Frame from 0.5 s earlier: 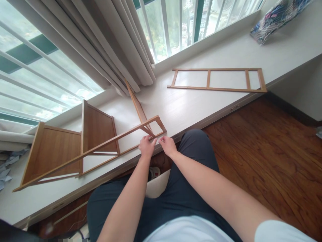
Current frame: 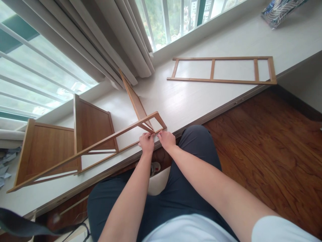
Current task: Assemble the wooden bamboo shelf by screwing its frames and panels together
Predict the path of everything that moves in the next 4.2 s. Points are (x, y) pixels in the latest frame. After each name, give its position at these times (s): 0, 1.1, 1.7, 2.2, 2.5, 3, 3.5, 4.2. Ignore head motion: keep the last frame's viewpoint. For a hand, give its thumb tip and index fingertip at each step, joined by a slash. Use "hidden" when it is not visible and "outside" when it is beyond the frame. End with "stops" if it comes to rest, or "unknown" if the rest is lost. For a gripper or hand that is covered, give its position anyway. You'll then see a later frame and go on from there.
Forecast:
small metal screwdriver: hidden hidden hidden hidden hidden (159, 154) (160, 166) (158, 168)
left hand: (153, 134)/(154, 134) (153, 135)/(154, 135) (153, 138)/(155, 140) (153, 144)/(154, 142) (147, 156)/(149, 152) (157, 157)/(160, 156) (160, 174)/(164, 171) (159, 168)/(159, 174)
right hand: (158, 135)/(160, 135) (158, 135)/(160, 136) (159, 138)/(160, 138) (159, 142)/(161, 143) (159, 142)/(162, 142) (160, 141)/(157, 152) (159, 148)/(153, 154) (153, 159)/(150, 164)

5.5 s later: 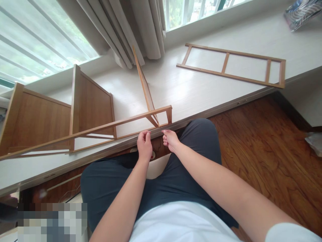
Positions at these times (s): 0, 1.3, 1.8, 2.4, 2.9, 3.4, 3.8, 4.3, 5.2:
small metal screwdriver: (165, 138) hidden (161, 130) (162, 135) stops

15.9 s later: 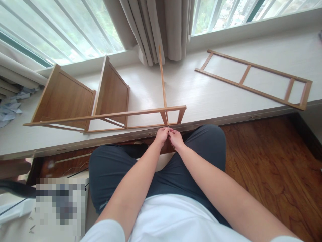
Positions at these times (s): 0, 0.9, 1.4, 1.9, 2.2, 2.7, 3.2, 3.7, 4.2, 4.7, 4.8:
left hand: (170, 130)/(173, 130) (170, 128)/(172, 129) (169, 128)/(172, 129) (165, 133)/(169, 136) (162, 135)/(166, 138) (163, 139)/(166, 142) (163, 140)/(165, 142) (163, 141)/(166, 143) stops

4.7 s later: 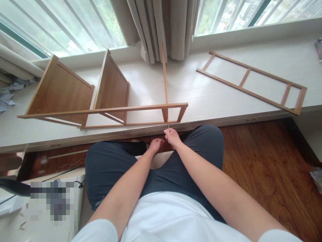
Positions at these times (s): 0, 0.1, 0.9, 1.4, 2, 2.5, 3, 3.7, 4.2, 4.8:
right hand: (165, 131)/(164, 133) (165, 131)/(164, 133) (166, 130)/(165, 135) (168, 130)/(166, 137) (169, 129)/(165, 132) (170, 129)/(167, 132) (170, 126)/(167, 132) (167, 131)/(168, 131) (168, 130)/(169, 130) (169, 129)/(168, 131)

